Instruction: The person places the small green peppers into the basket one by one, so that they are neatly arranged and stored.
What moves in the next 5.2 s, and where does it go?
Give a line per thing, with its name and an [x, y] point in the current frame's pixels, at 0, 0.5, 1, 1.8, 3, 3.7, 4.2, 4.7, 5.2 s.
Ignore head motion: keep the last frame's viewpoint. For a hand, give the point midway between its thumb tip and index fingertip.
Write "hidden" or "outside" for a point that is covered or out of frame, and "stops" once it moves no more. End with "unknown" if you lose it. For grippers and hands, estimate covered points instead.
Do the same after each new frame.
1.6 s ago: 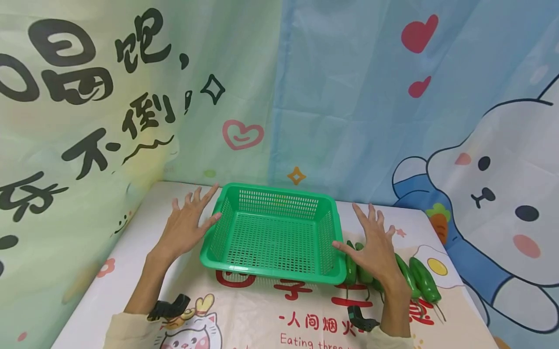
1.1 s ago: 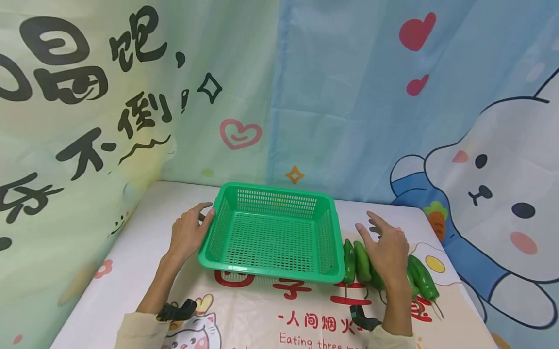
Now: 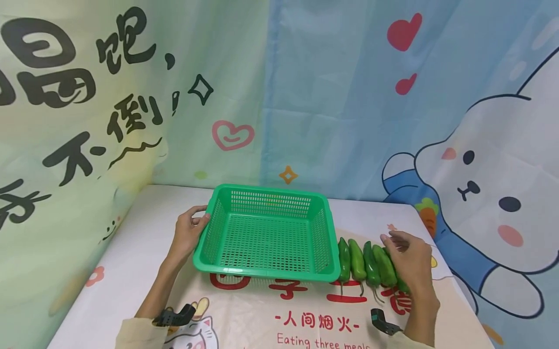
small green pepper: [416, 273] [416, 273] [416, 273] [412, 269] [418, 265] [420, 262] [413, 256] [406, 250] [391, 245]
right hand: [389, 233] [403, 240] [415, 245] [419, 258] [421, 262] [422, 260] [417, 255] [408, 249] [394, 243]

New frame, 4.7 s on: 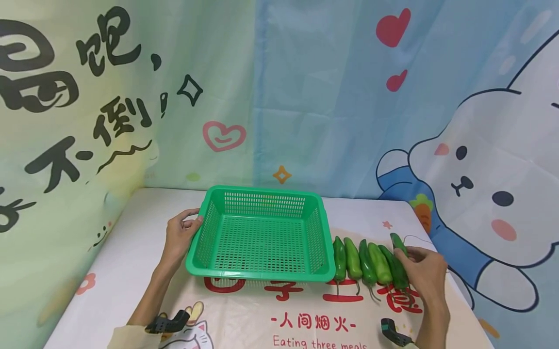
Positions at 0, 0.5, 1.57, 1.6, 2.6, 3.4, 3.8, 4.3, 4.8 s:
small green pepper: [400, 248] [384, 243] [367, 234] [366, 234] [345, 225] [331, 225] [320, 225] [308, 224] [298, 223]
right hand: [403, 247] [389, 241] [375, 227] [374, 227] [355, 218] [340, 216] [329, 216] [317, 216] [306, 217]

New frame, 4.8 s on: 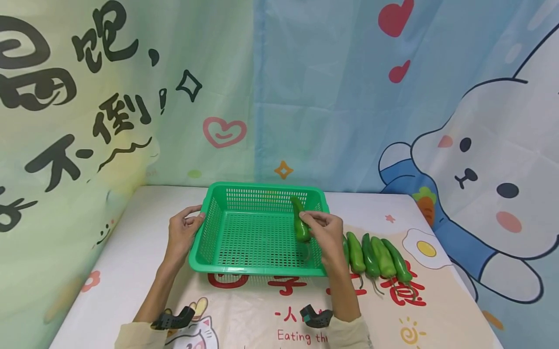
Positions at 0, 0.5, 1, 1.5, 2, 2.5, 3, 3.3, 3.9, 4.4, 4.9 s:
small green pepper: [300, 219] [291, 220] [280, 223] [271, 222] [260, 222] [251, 222] [241, 222] [235, 222] [222, 225] [217, 226] [216, 229]
right hand: [308, 213] [301, 212] [289, 215] [282, 215] [270, 216] [263, 215] [252, 215] [247, 215] [234, 216] [230, 218] [229, 223]

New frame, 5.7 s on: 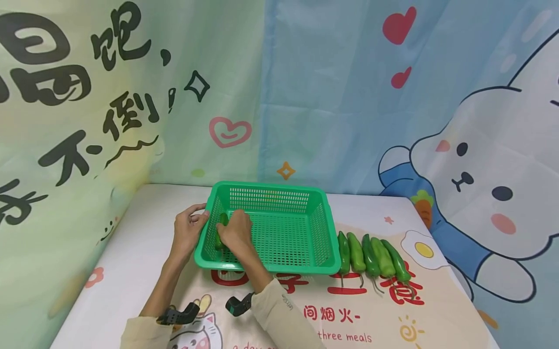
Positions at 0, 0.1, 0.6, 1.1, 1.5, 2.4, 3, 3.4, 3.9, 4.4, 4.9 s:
right hand: [231, 221] [231, 221] [233, 225] [234, 225] [238, 225] [260, 219] [287, 216] [306, 213] [328, 214] [348, 219] [361, 223]

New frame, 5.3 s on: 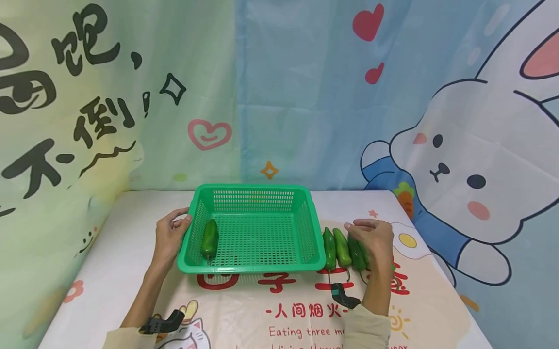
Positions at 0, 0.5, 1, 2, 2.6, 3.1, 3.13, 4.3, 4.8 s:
small green pepper: [380, 254] [380, 254] [380, 254] [380, 254] [381, 249] [383, 249] [383, 249] [376, 235] [365, 231]
right hand: [355, 222] [369, 226] [380, 230] [385, 241] [384, 242] [388, 239] [389, 239] [385, 227] [374, 223]

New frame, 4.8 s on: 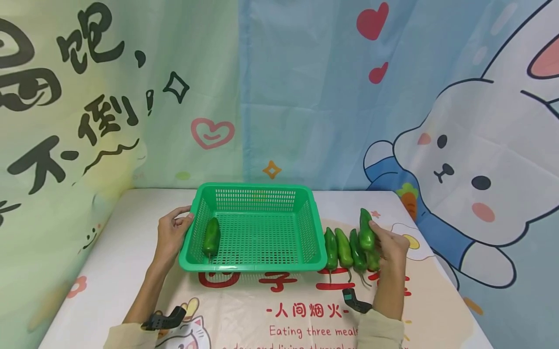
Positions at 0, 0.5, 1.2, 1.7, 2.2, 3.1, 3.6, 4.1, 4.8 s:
small green pepper: [367, 231] [356, 225] [342, 220] [334, 219] [323, 218] [309, 218] [302, 216] [284, 219] [264, 217]
right hand: [376, 223] [366, 218] [352, 214] [346, 212] [334, 211] [318, 209] [312, 209] [295, 210] [274, 209]

